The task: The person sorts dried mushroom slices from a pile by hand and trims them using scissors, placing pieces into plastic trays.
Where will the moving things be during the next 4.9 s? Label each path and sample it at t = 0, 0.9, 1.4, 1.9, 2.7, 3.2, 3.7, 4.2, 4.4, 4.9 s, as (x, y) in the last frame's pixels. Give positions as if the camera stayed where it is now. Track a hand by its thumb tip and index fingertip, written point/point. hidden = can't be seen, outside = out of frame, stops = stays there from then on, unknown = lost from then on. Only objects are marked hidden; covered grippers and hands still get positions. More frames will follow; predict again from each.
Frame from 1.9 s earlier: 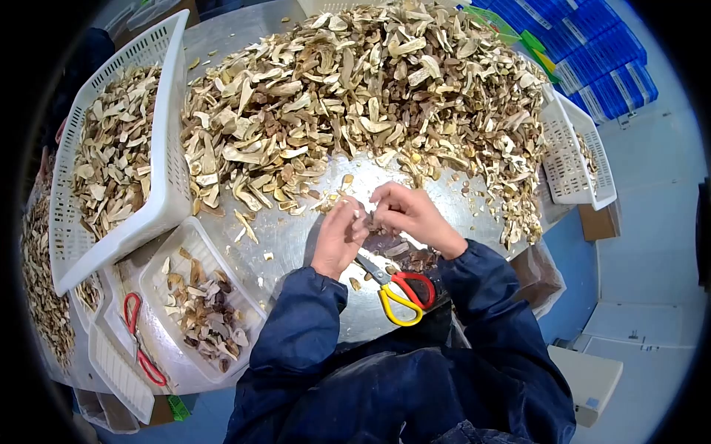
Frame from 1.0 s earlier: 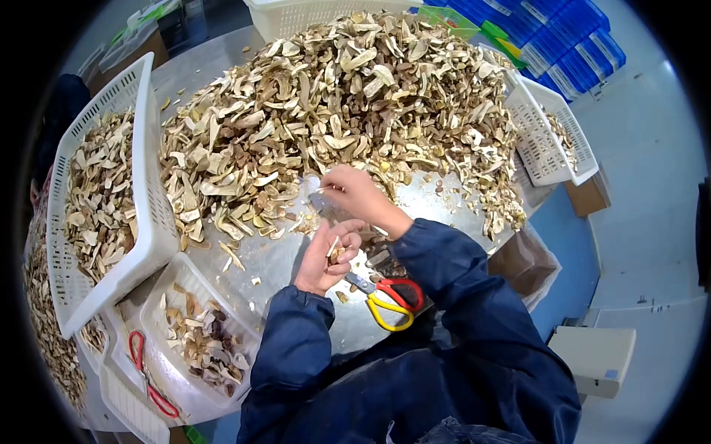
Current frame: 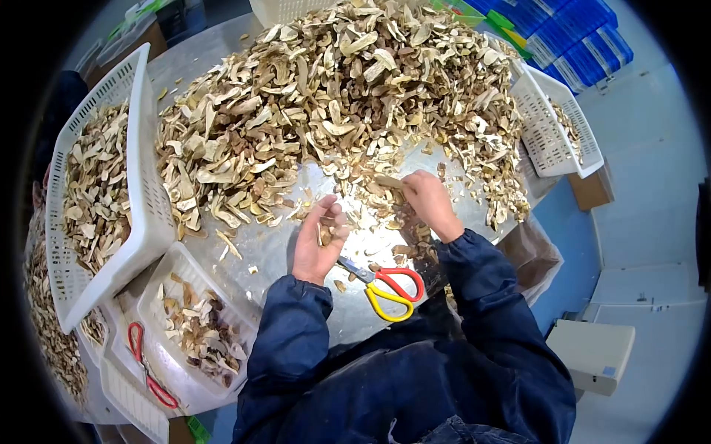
handful of long dried mushroom slices: (325, 231) (355, 263) (332, 234) (328, 230) (328, 237) (318, 229) stops
handful of small mushroom bits: hidden hidden hidden hidden hidden hidden hidden (389, 155) (386, 158) (404, 158)
left hand: (317, 205)/(332, 198) (373, 245)/(378, 244) (325, 214)/(331, 199) (320, 210)/(329, 194) (319, 210)/(326, 207) (302, 207)/(308, 202) stops
right hand: (403, 188)/(405, 181) (366, 231)/(377, 234) (395, 213)/(398, 213) (378, 177)/(381, 175) (363, 155)/(370, 153) (348, 174)/(345, 166) (346, 170)/(350, 170) (386, 138)/(385, 139) (379, 137)/(378, 138) (392, 144)/(392, 149)

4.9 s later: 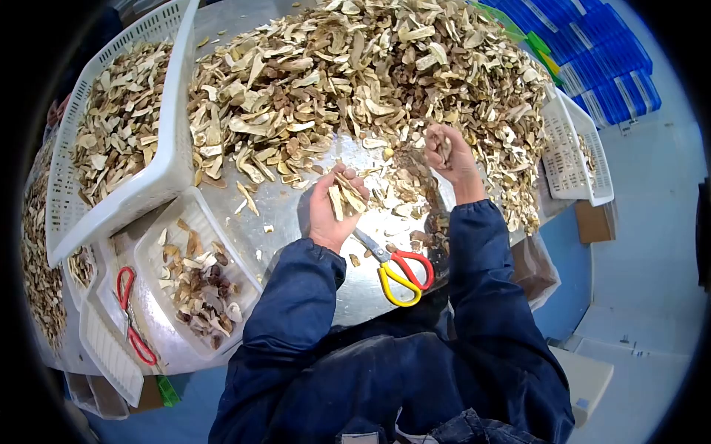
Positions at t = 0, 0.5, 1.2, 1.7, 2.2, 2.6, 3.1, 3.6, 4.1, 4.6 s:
handful of long dried mushroom slices: (345, 196) (346, 198) (348, 201) (348, 200) (349, 200) (349, 199) (364, 215) (374, 247) (180, 290) (187, 283)
handful of small mushroom bits: (442, 148) hidden hidden (469, 200) (468, 202) (467, 204) (465, 206) (374, 245) hidden hidden
left hand: (331, 174)/(339, 168) (335, 174)/(341, 170) (338, 176)/(346, 170) (336, 175)/(346, 170) (337, 175)/(346, 170) (338, 175)/(346, 170) (356, 187)/(367, 183) (361, 219)/(382, 216) (153, 281)/(159, 255) (233, 315)/(224, 313)
right hand: (433, 132)/(432, 137) (417, 185)/(421, 182) (429, 193)/(438, 191) (476, 188)/(464, 183) (435, 178)/(440, 176) (434, 188)/(437, 187) (463, 184)/(456, 184) (374, 260)/(374, 233) (473, 210)/(466, 205) (424, 269)/(421, 261)

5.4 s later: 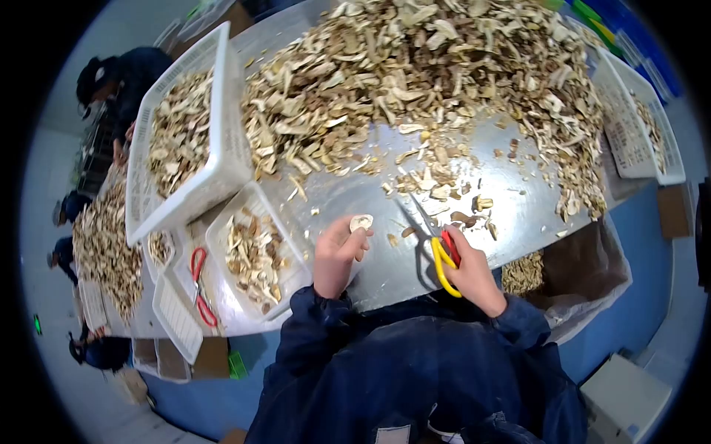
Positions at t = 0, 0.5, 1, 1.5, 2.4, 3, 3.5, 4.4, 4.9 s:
scissors with red and yellow handles: (440, 243) (438, 281) (444, 279) (443, 280) (460, 283) (462, 283) (466, 284) (433, 265) (417, 252)
pale rounded mushroom slice: (361, 223) (392, 217) (397, 217) (398, 225) (409, 240) (410, 235) (407, 234) (390, 253) hidden
left hand: (359, 230)/(365, 219) (391, 226)/(395, 216) (397, 224)/(401, 214) (398, 232)/(403, 223) (408, 244)/(416, 240) (408, 240)/(415, 237) (402, 236)/(417, 239) (386, 252)/(402, 260) (399, 171)/(408, 174)
right hand: (442, 261)/(449, 231) (431, 296)/(436, 280) (451, 285)/(431, 293) (444, 292)/(437, 295) (456, 294)/(456, 288) (458, 297)/(458, 289) (461, 300)/(464, 282) (429, 277)/(445, 260) (452, 203)/(455, 198)

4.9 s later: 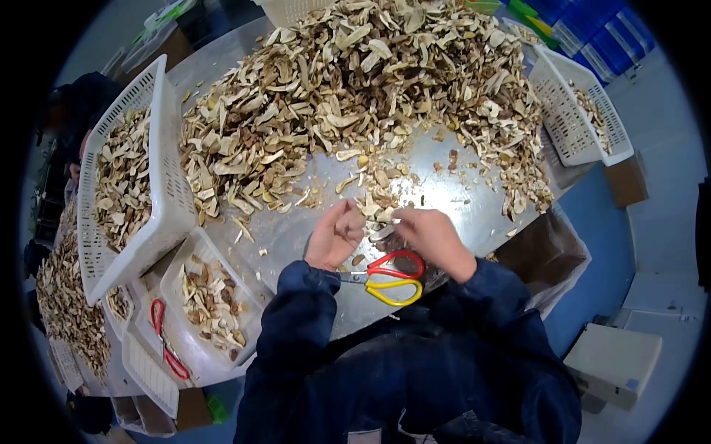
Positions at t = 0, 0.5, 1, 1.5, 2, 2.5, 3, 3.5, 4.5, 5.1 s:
yellowish mushroom slice: hidden hidden hidden hidden hidden hidden (429, 184) (387, 207) hidden hidden
left hand: (340, 202)/(350, 204) (353, 205)/(373, 209) (338, 252)/(344, 276) (339, 211)/(348, 208) (337, 216)/(349, 211) (346, 212)/(356, 210) (352, 215)/(362, 215) (370, 220)/(377, 203) (334, 205)/(341, 201) (337, 206)/(345, 207)
right hand: (397, 227)/(400, 221) (378, 195)/(379, 185) (360, 215)/(361, 189) (529, 226)/(543, 219) (518, 116)/(521, 121) (439, 138)/(430, 128) (433, 191)/(435, 182) (392, 216)/(394, 206) (401, 205)/(406, 201) (383, 203)/(391, 203)

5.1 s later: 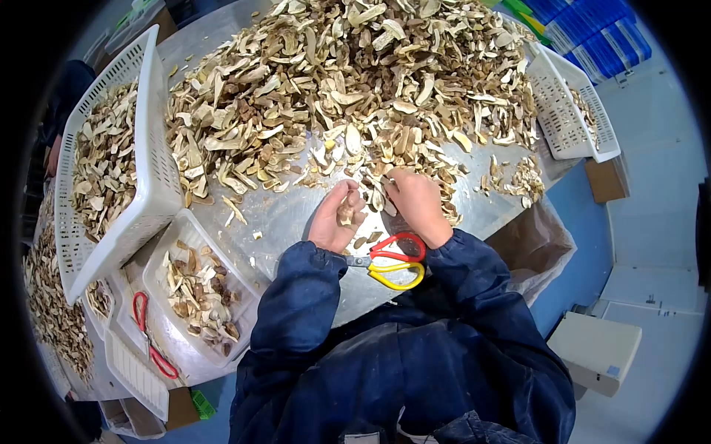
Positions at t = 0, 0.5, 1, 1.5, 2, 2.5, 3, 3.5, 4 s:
long pale mushroom slice: hidden hidden hidden hidden hidden (382, 194) (385, 213) (385, 221) (389, 229)
left hand: (344, 185)/(351, 186) (370, 198)/(372, 204) (391, 237)/(385, 238) (388, 240)/(384, 244) (382, 224)/(379, 232) (348, 187)/(356, 182) (387, 221)/(380, 228) (385, 238)/(387, 234) (386, 239)/(382, 236)
right hand: (389, 185)/(396, 185) (378, 206)/(388, 205) (393, 215)/(395, 233) (396, 216)/(395, 238) (392, 210)/(392, 230) (393, 211)/(399, 214) (393, 204)/(396, 209) (389, 221)/(398, 224) (388, 216)/(389, 230)

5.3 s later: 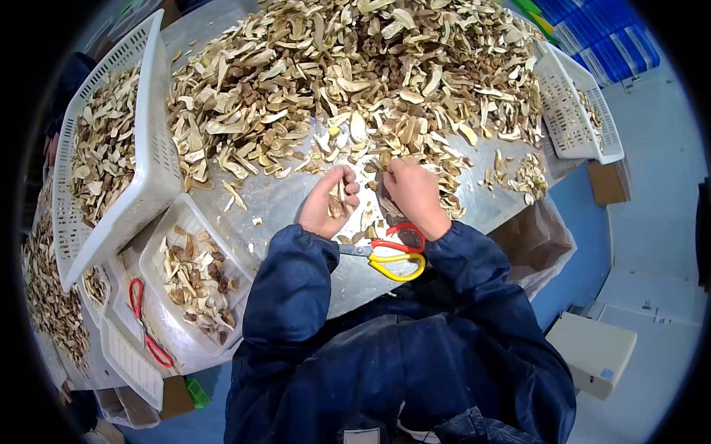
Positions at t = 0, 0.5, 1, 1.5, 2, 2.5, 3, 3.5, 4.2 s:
small handful of dried mushroom pieces: (337, 201) hidden hidden hidden (336, 198) (330, 197) (328, 197) (329, 198) (349, 217)
left hand: (338, 169)/(349, 165) (379, 190)/(387, 195) (385, 204)/(383, 208) (392, 219)/(392, 224) (338, 172)/(346, 154) (316, 164)/(322, 161) (320, 165)/(326, 158) (323, 166)/(330, 159) (360, 185)/(376, 177)
right hand: (386, 173)/(394, 173) (392, 187)/(395, 188) (400, 192)/(395, 200) (389, 196)/(393, 210) (398, 162)/(407, 161) (382, 154)/(395, 147) (397, 188)/(402, 181) (391, 155)/(393, 153) (446, 181)/(445, 181)

